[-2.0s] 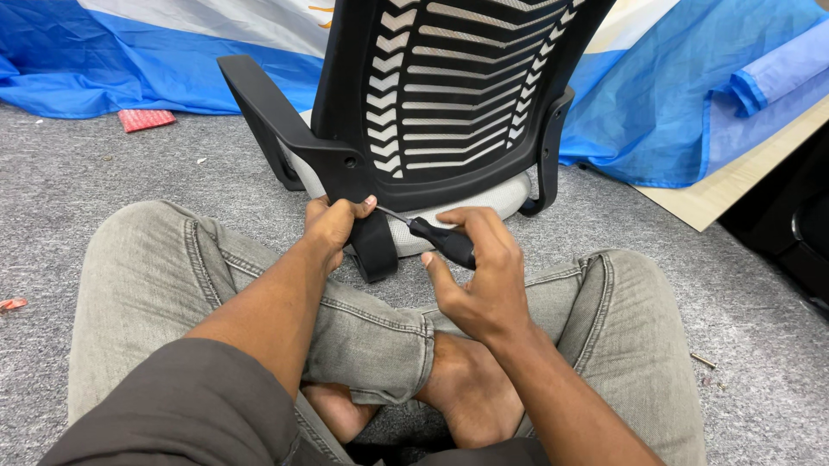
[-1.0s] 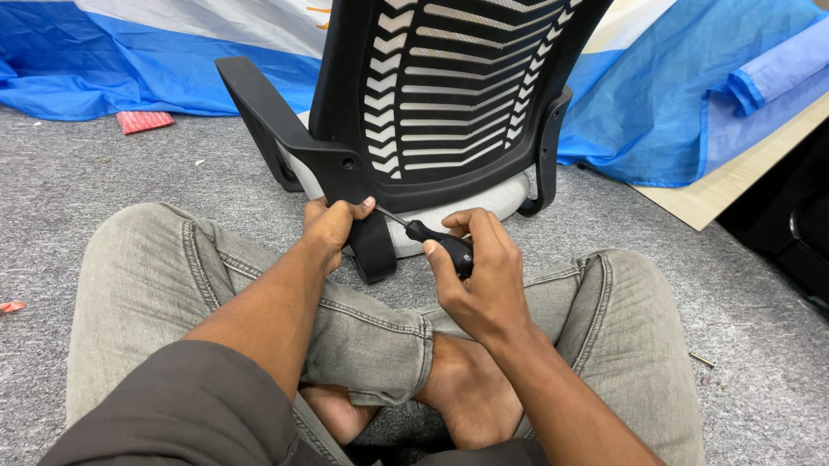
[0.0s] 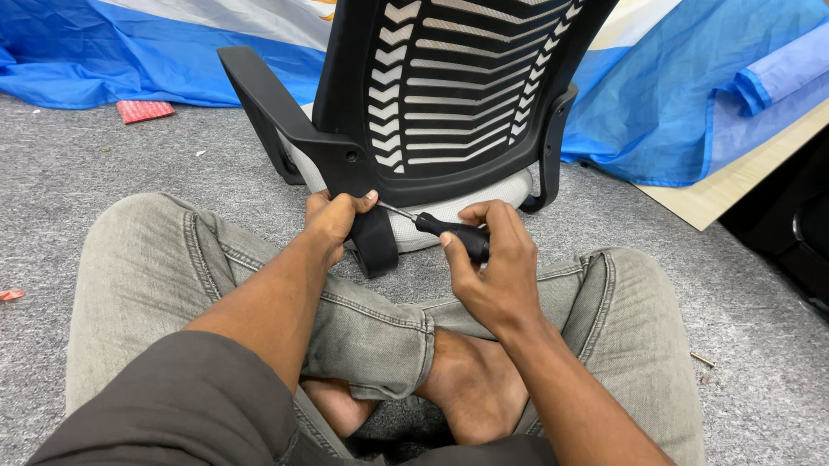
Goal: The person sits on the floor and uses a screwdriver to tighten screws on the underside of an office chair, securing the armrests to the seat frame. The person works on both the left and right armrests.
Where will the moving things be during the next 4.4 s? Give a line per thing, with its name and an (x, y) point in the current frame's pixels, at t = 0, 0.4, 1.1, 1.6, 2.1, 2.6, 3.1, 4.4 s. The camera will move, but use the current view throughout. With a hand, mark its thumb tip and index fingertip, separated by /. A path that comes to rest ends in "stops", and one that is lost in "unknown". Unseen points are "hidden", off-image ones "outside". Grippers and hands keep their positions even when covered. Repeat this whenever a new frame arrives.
left hand: (374, 198)/(362, 194) (374, 196)/(358, 191) (375, 194)/(359, 190) (374, 187)/(362, 188) (373, 177)/(328, 197) (375, 177)/(339, 193) (376, 176)/(351, 191) (371, 195)/(354, 195)
right hand: (452, 240)/(466, 222) (434, 251)/(449, 221) (437, 250)/(445, 232) (451, 248)/(438, 238) (438, 249)/(429, 238) (447, 246)/(445, 239) (444, 253)/(426, 241) (453, 258)/(432, 237)

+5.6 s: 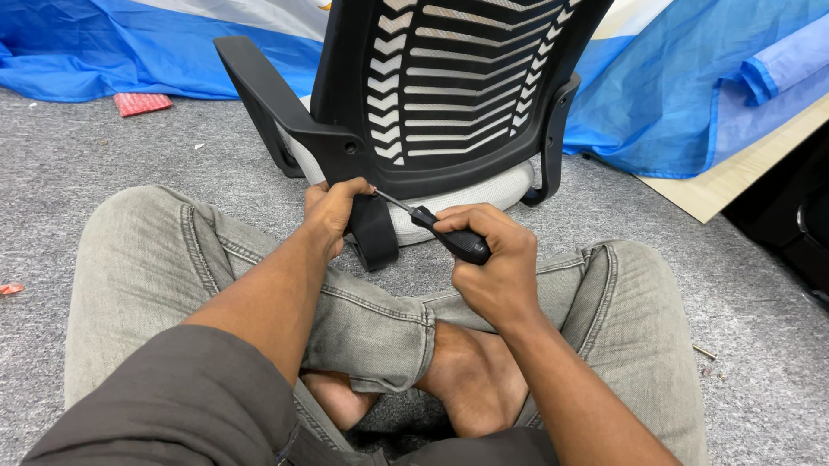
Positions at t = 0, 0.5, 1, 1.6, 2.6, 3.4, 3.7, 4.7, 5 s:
right hand: (453, 244)/(437, 226) (452, 253)/(427, 236) (442, 260)/(419, 249) (442, 251)/(440, 225) (447, 253)/(456, 218) (450, 228)/(455, 223) (457, 226)/(462, 225) (455, 236)/(461, 224) (457, 241)/(465, 224)

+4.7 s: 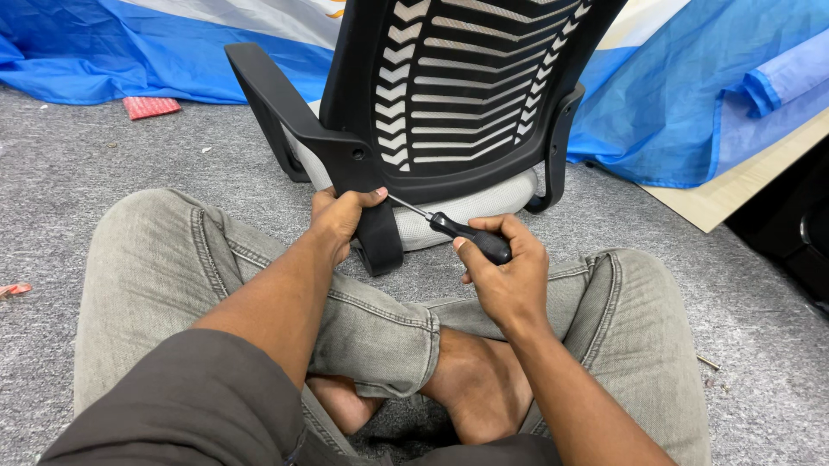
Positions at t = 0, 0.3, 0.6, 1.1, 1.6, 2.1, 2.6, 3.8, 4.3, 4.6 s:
black-handled screwdriver: (455, 229) (458, 231) (454, 233) (450, 234) (440, 231) (447, 233) (436, 237) (443, 231) stops
right hand: (459, 242)/(465, 230) (461, 247)/(469, 230) (459, 249)/(466, 232) (455, 246)/(462, 232) (438, 241)/(452, 220) (448, 246)/(455, 222) (435, 257)/(438, 227) (446, 240)/(444, 221) (449, 252)/(445, 222) (453, 245)/(445, 224)

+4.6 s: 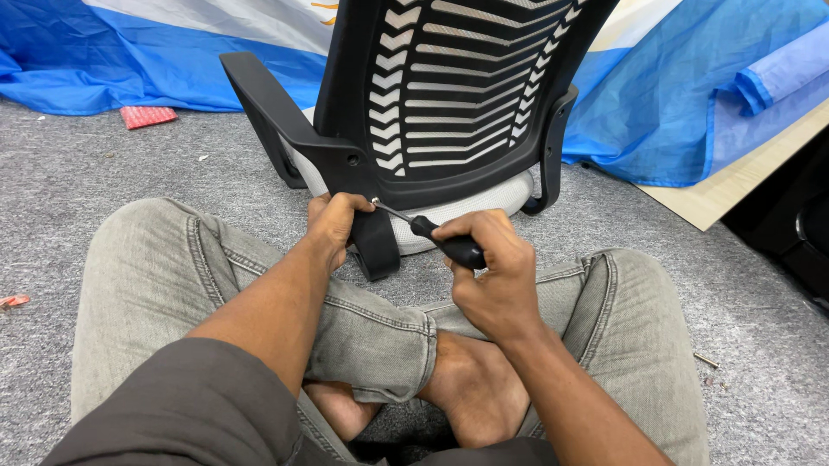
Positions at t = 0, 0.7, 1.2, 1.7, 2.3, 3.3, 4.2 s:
right hand: (447, 249)/(438, 229) (439, 252)/(450, 227) (440, 248)/(453, 221) (437, 251)/(444, 227) (441, 260)/(426, 232) (439, 245)/(449, 219) (442, 249)/(456, 226)

